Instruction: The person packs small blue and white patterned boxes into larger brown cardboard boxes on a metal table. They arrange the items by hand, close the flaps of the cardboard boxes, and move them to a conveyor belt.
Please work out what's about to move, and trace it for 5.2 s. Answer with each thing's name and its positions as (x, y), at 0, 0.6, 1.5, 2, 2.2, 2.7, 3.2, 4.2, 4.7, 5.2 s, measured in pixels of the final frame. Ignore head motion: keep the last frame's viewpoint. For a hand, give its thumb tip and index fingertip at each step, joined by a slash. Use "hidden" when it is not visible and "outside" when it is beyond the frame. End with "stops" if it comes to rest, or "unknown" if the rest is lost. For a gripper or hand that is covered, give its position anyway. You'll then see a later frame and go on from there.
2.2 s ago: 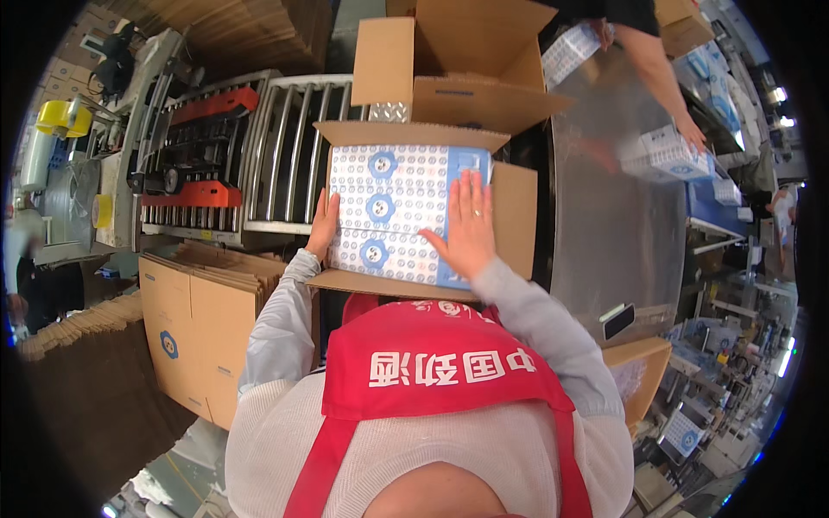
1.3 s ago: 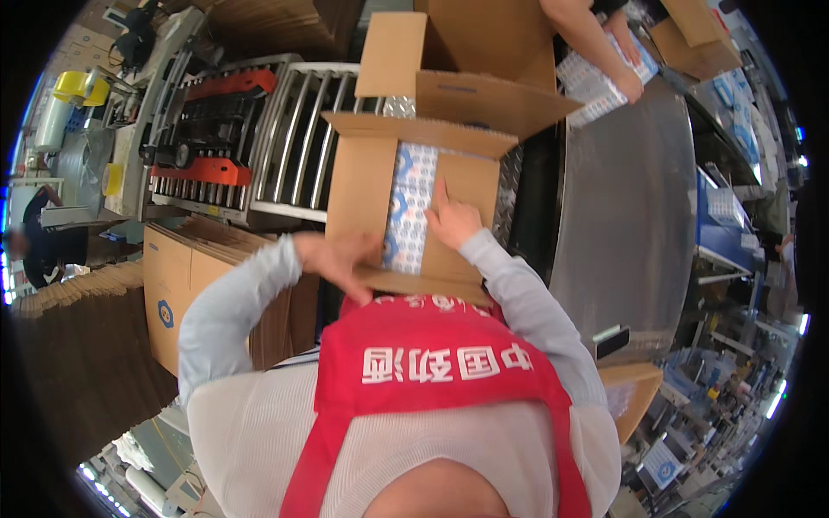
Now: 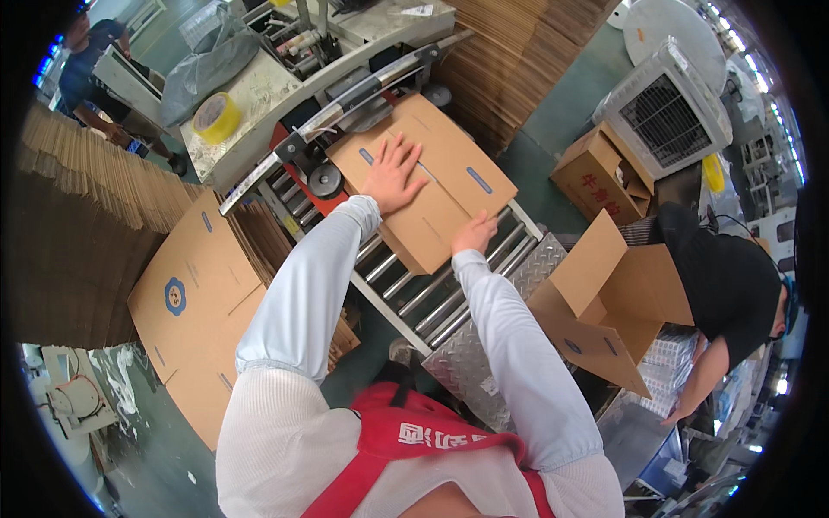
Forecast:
brown cardboard carton: (425, 179) (374, 169) (374, 169) hidden hidden hidden hidden hidden hidden hidden
brown cardboard carton: (194, 311) (194, 311) (465, 346) (526, 385) (559, 404) (567, 406) (542, 435) (509, 371) (509, 388) (508, 364)
left hand: (425, 180)/(418, 145) (314, 390)/(312, 364) outside/(458, 467) (524, 359)/(502, 282) (568, 400)/(570, 302) (602, 418)/(581, 369) (519, 507)/(544, 480) (513, 354)/(511, 357) (503, 364)/(510, 347) (485, 339)/(485, 328)
right hand: (483, 213)/(492, 214) (486, 438)/(487, 436) (573, 506)/(584, 498) (593, 483)/(619, 484) (611, 477)/(626, 475) (622, 483)/(646, 453) (595, 459)/(610, 450) (487, 404)/(506, 375) (529, 435)/(553, 435) (540, 428)/(539, 431)

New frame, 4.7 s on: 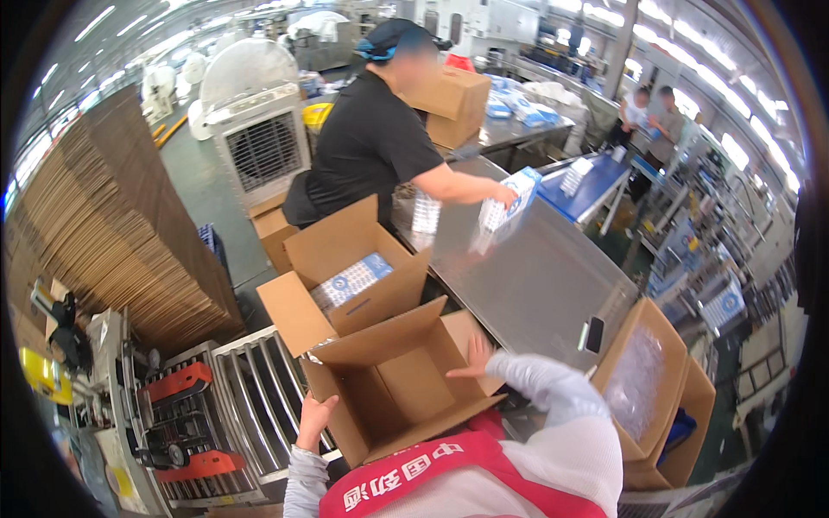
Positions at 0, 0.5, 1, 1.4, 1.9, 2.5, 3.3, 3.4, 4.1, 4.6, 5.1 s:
brown cardboard carton: (399, 382) (385, 375) (407, 358) (395, 359) (392, 364) (391, 375) (387, 364) (387, 366) (386, 369) (410, 368) (412, 366)
left hand: (336, 398)/(327, 387) (318, 405)/(314, 401) (355, 364)/(316, 339) (473, 347)/(446, 318) (459, 368)/(442, 357) (462, 375)/(442, 365) (460, 372)/(440, 361) (461, 371)/(441, 361) (459, 371)/(443, 359) (475, 364)/(456, 357) (483, 361)/(467, 348)
right hand: (451, 368)/(466, 339) (455, 352)/(465, 350) (467, 332)/(473, 333) (466, 336)/(469, 335) (465, 338)/(469, 338) (464, 344)/(464, 345) (460, 344)/(460, 344) (459, 346)/(458, 346) (460, 346)/(458, 345) (469, 336)/(474, 336) (472, 334)/(481, 332)

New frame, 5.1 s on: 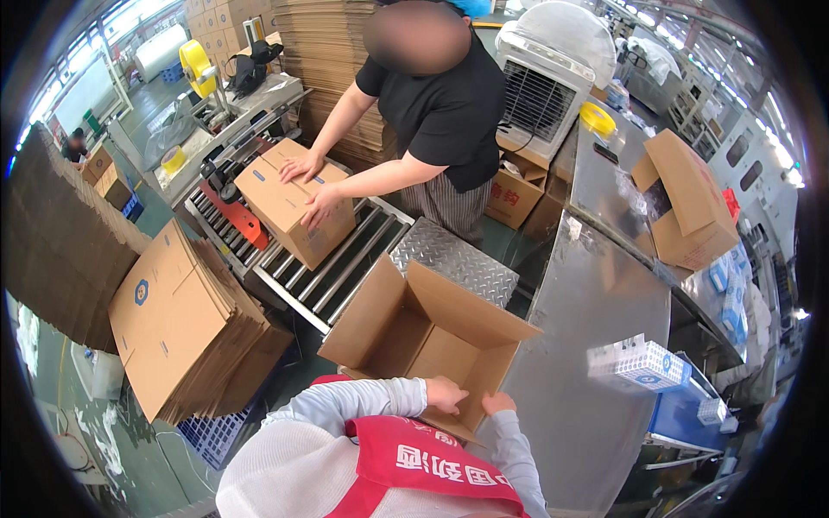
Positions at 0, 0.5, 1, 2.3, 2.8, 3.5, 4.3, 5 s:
brown cardboard carton: (427, 350) (423, 354) (416, 356) (400, 350) stops
blue and white patterned pack: (644, 365) (644, 365) (663, 366) (636, 388) (577, 378) (396, 382) (395, 386) (389, 377)
blue and white patterned pack: (711, 412) (711, 412) (711, 412) (685, 379) (631, 343) (396, 336) (405, 350) (405, 350)
left hand: (454, 413)/(465, 393) (456, 423)/(465, 404) (431, 427)/(439, 406) (569, 395)/(596, 348) (477, 388)/(501, 328) (385, 397)/(415, 373) (385, 367)/(386, 360) (363, 375)/(367, 361)
right hand: (486, 393)/(492, 401) (480, 388)/(484, 402) (620, 348)/(632, 330) (640, 364)/(669, 344) (612, 373)/(636, 343) (432, 381)/(426, 330) (511, 371)/(523, 365) (473, 418)/(520, 429)

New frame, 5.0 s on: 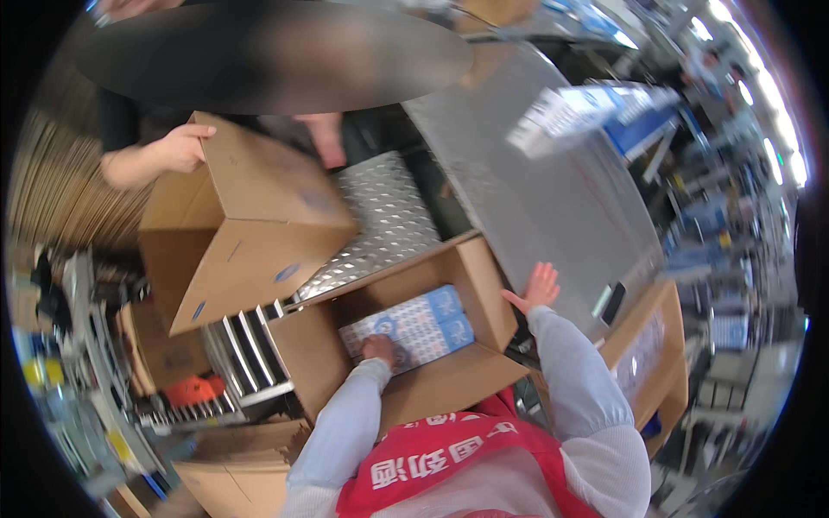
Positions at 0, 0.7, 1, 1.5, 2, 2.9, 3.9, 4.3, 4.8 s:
blue and white patterned pack: (570, 114) (579, 119) (585, 123) (599, 265) (645, 255) (377, 284) stops
blue and white patterned pack: hidden (568, 131) (568, 131) (568, 131) (568, 131) (568, 131) (568, 131) (568, 131) (510, 151)
left hand: (394, 360)/(382, 348) (416, 350)/(400, 341) (455, 295)/(449, 284) (576, 272)/(598, 234) (583, 289)/(614, 239) (385, 333)/(381, 287) (378, 349)/(360, 313) (381, 374)/(358, 323) (451, 280)/(456, 266)
right hand: (503, 295)/(543, 264) (543, 135)/(548, 100) (547, 124)/(548, 111) (640, 331)/(648, 329) (595, 366)/(596, 366) (601, 374)/(603, 368) (428, 298)/(428, 272) (653, 309)/(658, 302) (568, 176)/(582, 134)

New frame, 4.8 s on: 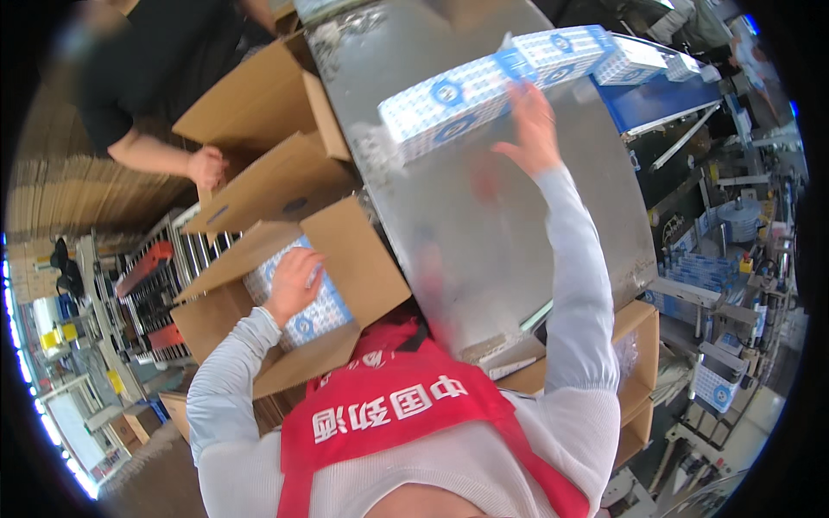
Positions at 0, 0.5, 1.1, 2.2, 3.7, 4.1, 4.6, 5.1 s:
brown cardboard carton: (295, 298) (295, 298) (295, 298) (295, 298) (269, 328) (261, 327) (241, 337) (169, 336)
blue and white patterned pack: (453, 104) (411, 103) (398, 101) (422, 211) (247, 293) (247, 293) hidden hidden
blue and white patterned pack: (563, 56) (557, 56) (444, 152) (491, 228) (263, 328) (263, 328) hidden hidden
blue and white patterned pack: (631, 61) (631, 61) (575, 70) (556, 255) (269, 367) (269, 367) hidden hidden
left hand: (320, 270)/(321, 258) (431, 128)/(424, 83) (412, 129)/(405, 79) (424, 260)/(422, 231) (206, 352)/(182, 338) (281, 390)/(264, 334) (243, 322)/(225, 306) (175, 293)/(149, 281)
right hand: (498, 141)/(512, 84) (527, 80)/(513, 36) (548, 48)/(560, 41) (536, 292)/(531, 271) (402, 264)/(419, 254) (291, 304)/(294, 267) (333, 310)/(317, 289) (246, 289)/(249, 281)

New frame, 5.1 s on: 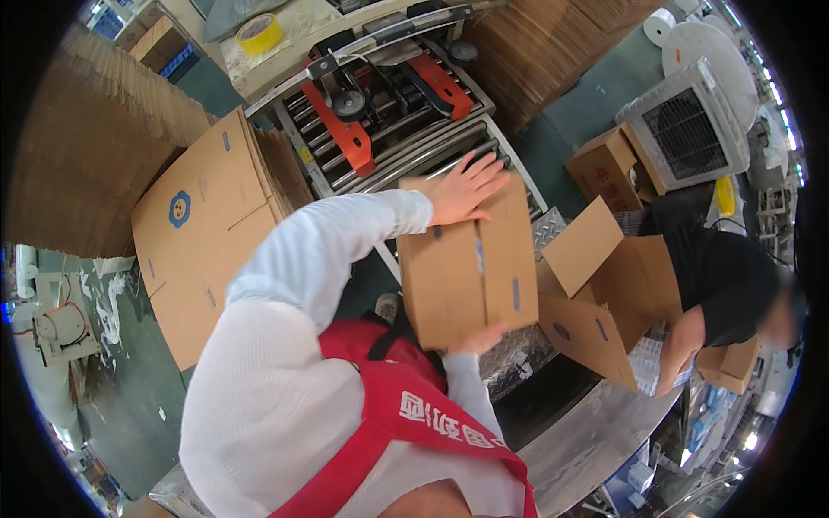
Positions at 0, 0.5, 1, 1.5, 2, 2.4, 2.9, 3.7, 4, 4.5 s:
brown cardboard carton: (469, 262) (446, 107) (407, 117) (407, 117) (407, 117) hidden hidden hidden hidden hidden
brown cardboard carton: (201, 233) (201, 233) (208, 253) (215, 345) (495, 380) (483, 372) (560, 412) (497, 356) (492, 311) (506, 370)
left hand: (487, 220)/(505, 175) (459, 117)/(457, 90) (320, 309)/(320, 271) (376, 479)/(371, 482) (392, 182)/(419, 201) (458, 266)/(438, 210) (551, 426)/(546, 379) (484, 305)/(516, 292) (404, 218)/(410, 229) (488, 318)/(491, 287)
right hand: (504, 324)/(497, 307) (506, 153)/(512, 159) (445, 382)/(450, 377) (482, 377)/(490, 368) (549, 478)/(558, 480) (553, 465)/(575, 475) (610, 440)/(617, 434) (539, 404)/(552, 400) (504, 415)/(502, 389) (505, 410)/(547, 393)

